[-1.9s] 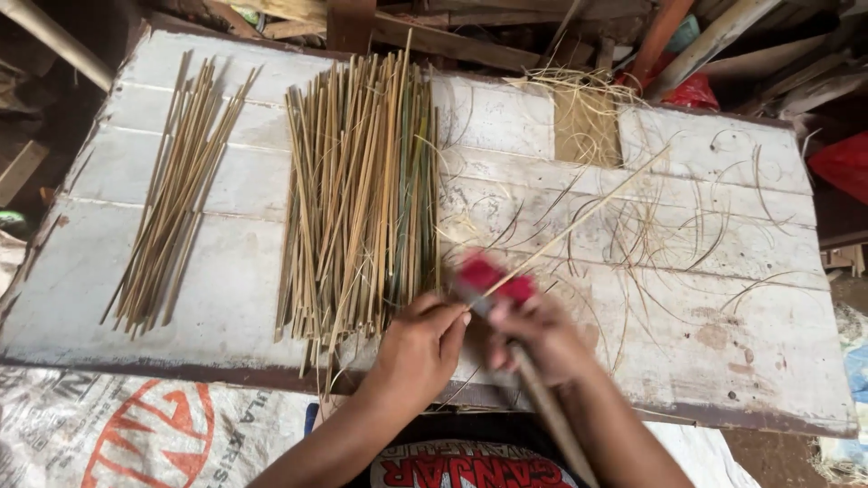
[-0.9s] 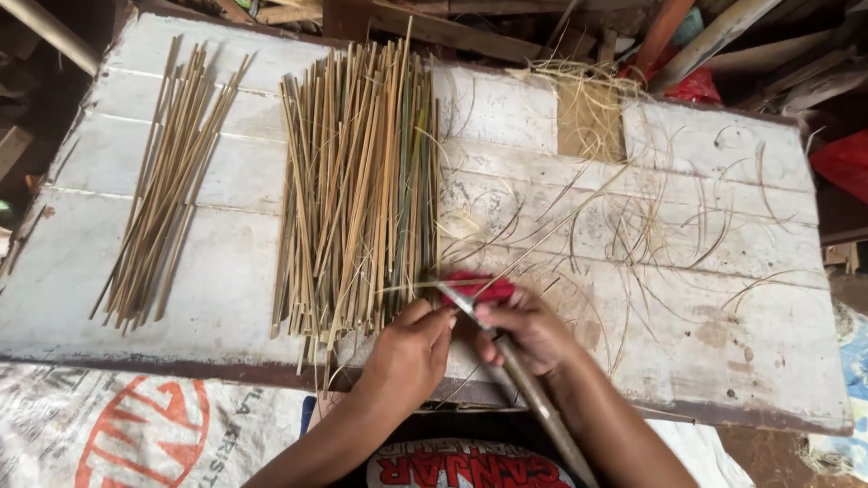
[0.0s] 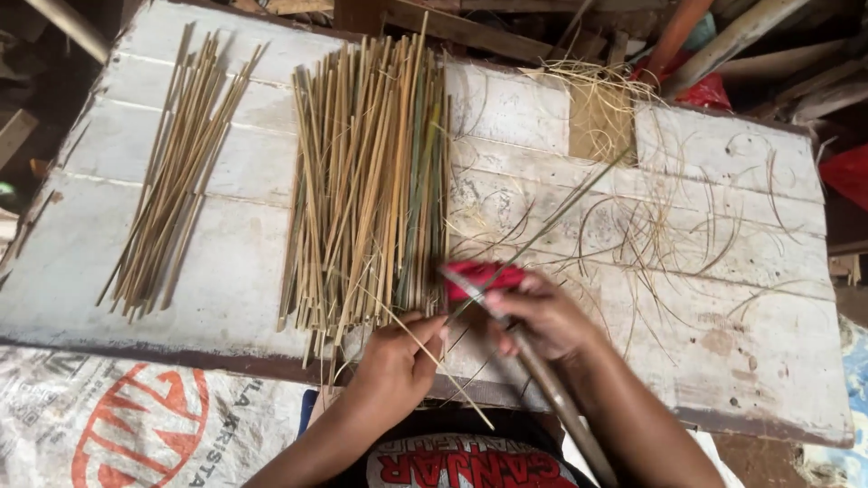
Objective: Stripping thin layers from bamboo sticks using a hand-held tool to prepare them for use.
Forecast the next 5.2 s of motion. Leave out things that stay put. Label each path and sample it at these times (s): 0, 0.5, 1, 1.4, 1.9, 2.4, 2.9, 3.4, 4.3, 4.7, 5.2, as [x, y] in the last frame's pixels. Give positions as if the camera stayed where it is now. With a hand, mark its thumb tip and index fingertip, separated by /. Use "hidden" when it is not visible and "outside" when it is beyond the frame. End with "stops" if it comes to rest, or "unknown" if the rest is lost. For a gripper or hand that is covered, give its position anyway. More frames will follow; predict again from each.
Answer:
long-handled knife: [532, 363] [627, 324] [668, 294] [533, 360] [510, 385] [601, 335] [607, 311] [626, 307] [540, 342] [567, 334] [590, 347]
thin bamboo stick: [534, 240] [510, 248] [499, 280] [512, 252] [497, 252] [494, 237] [504, 257] [496, 280] [418, 325] [435, 326] [436, 321]
left hand: [436, 341]/[447, 322] [416, 356]/[438, 343] [404, 369]/[422, 358] [423, 351]/[442, 316] [426, 341]/[448, 349] [400, 335]/[409, 329] [400, 343]/[414, 328] [396, 354]/[400, 342] [418, 332]/[424, 332] [422, 343]/[430, 332] [436, 328]/[455, 342]
right hand: [486, 302]/[468, 290] [595, 228]/[603, 170] [652, 168]/[631, 156] [491, 303]/[470, 288] [458, 335]/[432, 310] [563, 251]/[560, 172] [589, 203]/[575, 154] [608, 217]/[612, 225] [505, 267]/[490, 266] [542, 255]/[522, 220] [580, 268]/[565, 256]

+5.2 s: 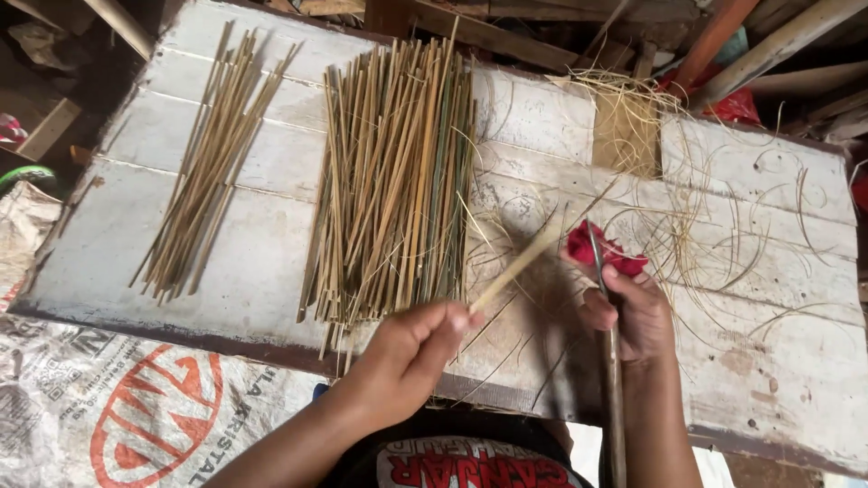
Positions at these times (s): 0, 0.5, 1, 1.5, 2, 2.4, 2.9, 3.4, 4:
long-handled knife: [612, 355] [636, 369] [664, 371] [628, 376] [550, 375] [568, 379] [552, 390] [532, 391] [587, 377]
thin bamboo stick: [461, 319] [420, 172] [555, 244] [502, 306] [488, 305] [481, 316] [482, 323] [478, 325] [465, 342]
left hand: [462, 325]/[479, 341] [409, 168]/[421, 157] [408, 180]/[435, 184] [514, 313]/[513, 319] [480, 316]/[484, 317] [471, 332]/[476, 327] [465, 344]/[478, 338] [463, 348]/[475, 329] [453, 357]/[465, 337]
right hand: [604, 275]/[590, 262] [650, 289]/[627, 272] [684, 300]/[670, 275] [625, 291]/[602, 279] [520, 301]/[514, 302] [537, 304]/[536, 303] [515, 322]/[501, 318] [494, 337]/[485, 344] [546, 290]/[521, 259]

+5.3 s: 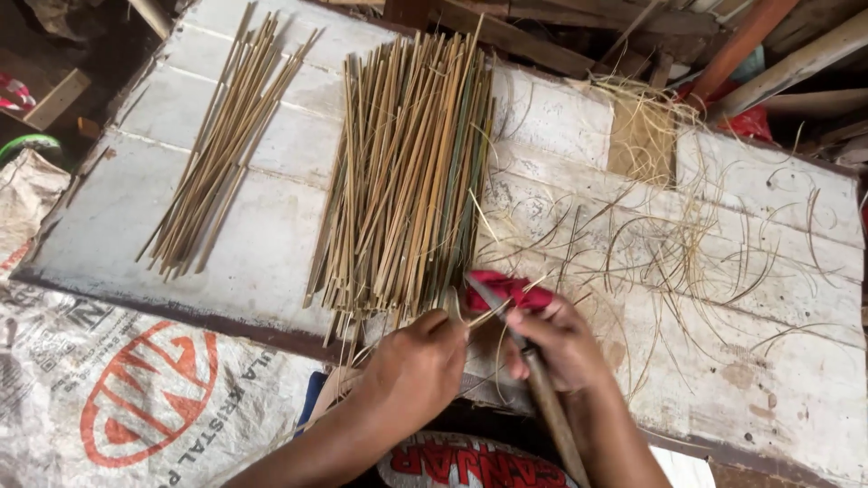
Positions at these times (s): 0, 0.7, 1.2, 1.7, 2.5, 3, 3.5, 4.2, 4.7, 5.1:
long-handled knife: [540, 380] [569, 383] [537, 390] [590, 361] [562, 376] [579, 372] [529, 251] [496, 252] [533, 283] [600, 349]
thin bamboo stick: [427, 350] [411, 347] [382, 370] [376, 372] [362, 369] [353, 360] [341, 229] [230, 154] hidden hidden
thin bamboo stick: hidden hidden hidden hidden hidden hidden hidden hidden [360, 174] [507, 304]
left hand: [462, 333]/[464, 334] [461, 328]/[461, 333] [449, 331]/[455, 341] [427, 336]/[441, 360] [428, 342]/[441, 360] [408, 341]/[422, 352] [340, 241]/[347, 232] [254, 141]/[250, 145] [367, 190]/[364, 181] [494, 311]/[509, 305]
right hand: [507, 319]/[496, 314] [546, 305]/[554, 307] [509, 325]/[494, 295] [582, 301]/[569, 252] [543, 311]/[536, 309] [563, 282]/[564, 281] [475, 112]/[480, 121] [442, 162]/[434, 148] [493, 191]/[480, 183] [600, 272]/[581, 243]

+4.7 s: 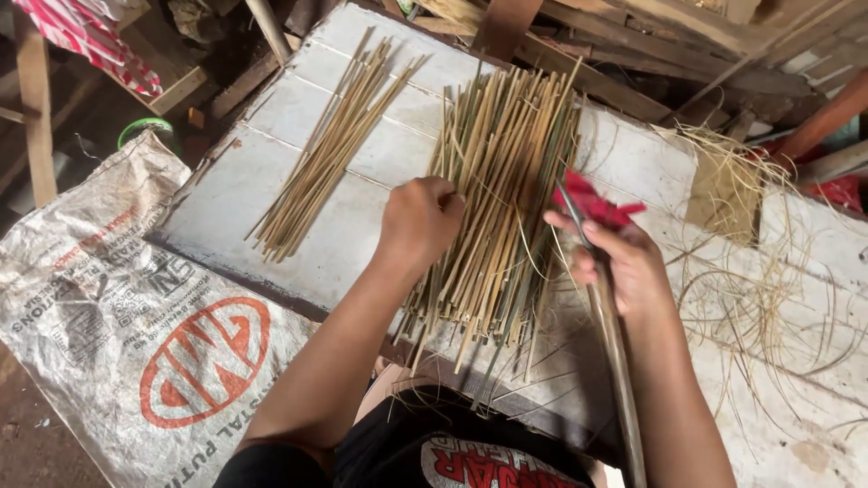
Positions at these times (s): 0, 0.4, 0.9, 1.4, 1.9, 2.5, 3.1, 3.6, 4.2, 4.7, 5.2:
long-handled knife: [610, 319] [675, 396] [633, 439] [661, 447] [783, 434] [736, 430] [637, 427] [594, 429] [602, 429] [671, 440] [751, 404]
thin bamboo stick: [450, 190] [582, 334] [656, 333] [652, 318] [651, 345] [635, 347] [634, 320] [625, 301] [627, 306] [625, 306] [600, 321]
left hand: [455, 205]/[452, 197] [569, 339]/[584, 336] [561, 362]/[572, 350] [546, 363]/[543, 368] [517, 380]/[532, 372] [515, 393]/[531, 380] [537, 361]/[554, 356] [527, 354]/[545, 351] [522, 361]/[560, 333] [519, 376]/[543, 360] [500, 376]/[522, 376]
right hand: [582, 224]/[568, 214] [685, 319]/[666, 287] [598, 362]/[579, 338] [633, 355]/[630, 305] [802, 322]/[769, 287] [730, 338]/[714, 331] [610, 344]/[583, 311] [559, 361]/[557, 369] [571, 360]/[558, 350] [652, 348]/[660, 351] [778, 301]/[756, 269]

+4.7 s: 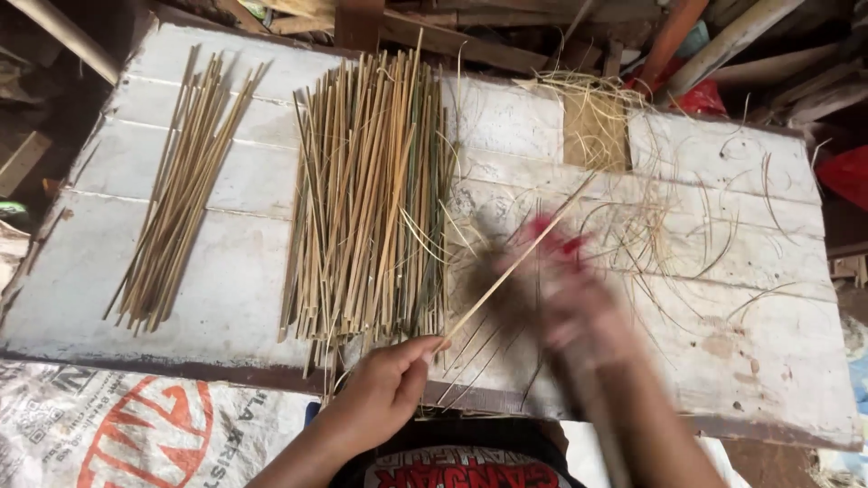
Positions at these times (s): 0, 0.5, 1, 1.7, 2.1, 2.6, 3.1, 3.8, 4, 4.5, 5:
long-handled knife: [586, 380] [644, 324] [638, 330] [615, 347] [616, 348] [613, 342] [606, 345] [558, 351] [514, 378] [565, 347] [591, 349]
thin bamboo stick: [513, 268] [494, 289] [509, 302] [494, 267] [501, 297] [512, 279] [500, 288] [443, 317] [423, 333] [436, 343] [435, 335]
left hand: [430, 368]/[453, 344] [411, 376]/[437, 366] [401, 394]/[428, 375] [410, 362]/[420, 352] [410, 380]/[422, 360] [408, 367]/[419, 351] [404, 367]/[413, 356] [406, 350]/[404, 326] [417, 344]/[424, 338] [423, 356]/[433, 363] [424, 355]/[414, 381]
right hand: [552, 298]/[559, 299] [640, 223]/[621, 197] [616, 219]/[607, 219] [581, 220]/[579, 187] [584, 244]/[560, 224] [577, 233]/[547, 205] [569, 234]/[536, 215] [526, 265]/[510, 235] [468, 313]/[437, 284] [541, 275]/[518, 242] [582, 277]/[562, 261]

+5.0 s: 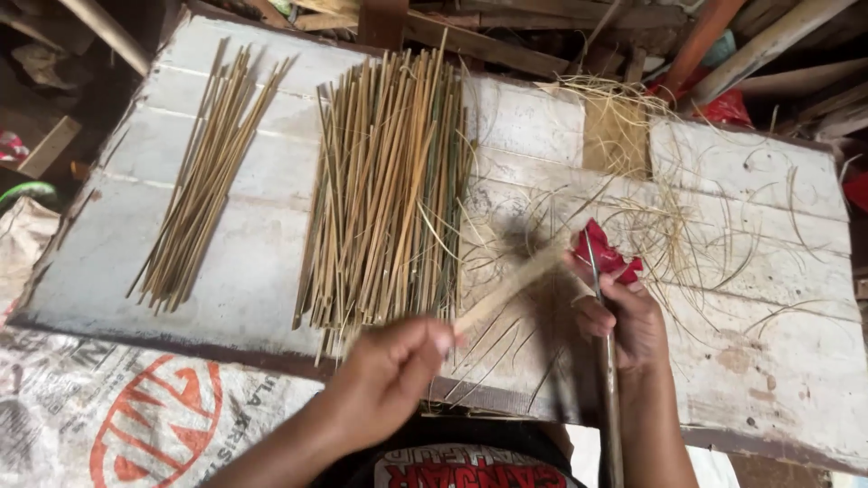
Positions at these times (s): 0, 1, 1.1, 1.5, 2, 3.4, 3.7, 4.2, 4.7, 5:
long-handled knife: [608, 355] [604, 357] [604, 359] [611, 366] [537, 390] [545, 388] [643, 343] [609, 340] [622, 341] [542, 386]
thin bamboo stick: [454, 329] [400, 273] [393, 284] [486, 297] [519, 290] [485, 317] [489, 321] [485, 320] [491, 311] [476, 317]
left hand: [442, 348]/[431, 373] [373, 288]/[373, 279] [364, 298]/[367, 290] [279, 321]/[275, 285] [458, 329]/[462, 323] [452, 350]/[459, 361] [446, 363]/[453, 367] [446, 358]/[453, 370] [439, 343]/[448, 340] [448, 341]/[461, 326]
right hand: [603, 282]/[582, 265] [612, 277]/[571, 239] [615, 273]/[574, 236] [608, 287]/[592, 282] [504, 318]/[479, 295] [505, 320]/[497, 299] [631, 232]/[610, 204] [586, 256]/[567, 243] [602, 250]/[585, 215] [504, 328]/[491, 325]

